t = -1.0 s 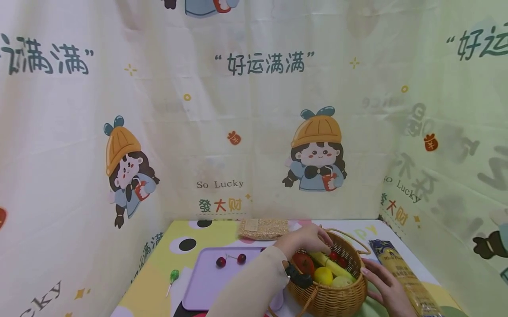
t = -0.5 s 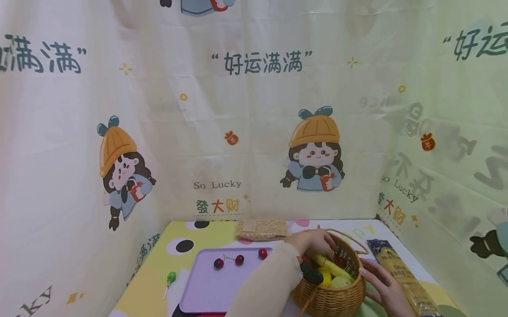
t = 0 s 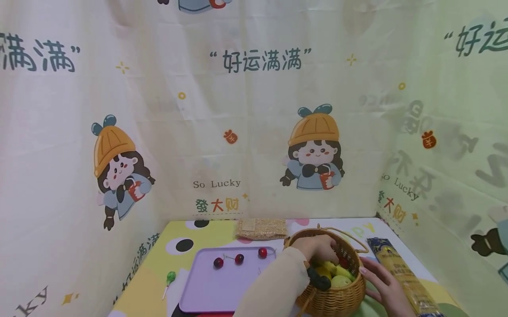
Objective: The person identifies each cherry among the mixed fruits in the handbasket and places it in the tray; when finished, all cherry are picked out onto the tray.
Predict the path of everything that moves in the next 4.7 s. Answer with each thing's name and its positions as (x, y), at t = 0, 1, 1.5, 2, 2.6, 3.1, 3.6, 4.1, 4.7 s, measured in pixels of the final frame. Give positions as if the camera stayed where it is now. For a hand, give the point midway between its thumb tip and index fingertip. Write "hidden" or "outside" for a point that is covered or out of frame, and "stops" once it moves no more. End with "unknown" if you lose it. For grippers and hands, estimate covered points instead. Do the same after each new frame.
red cherry: hidden hidden (328, 253) (312, 253) (268, 254) (239, 272) (238, 282) stops
left hand: (341, 262) (337, 256) (336, 259) (320, 259) (273, 257) (244, 276) (241, 287) (241, 290) (261, 262)

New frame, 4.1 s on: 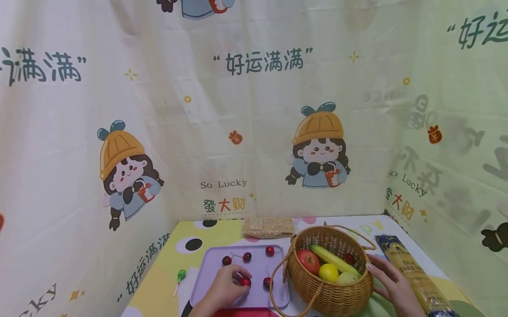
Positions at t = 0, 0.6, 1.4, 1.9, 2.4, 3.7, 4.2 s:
left hand: (249, 288) (267, 259) (326, 239) (346, 250) (353, 260) (348, 261) (346, 262)

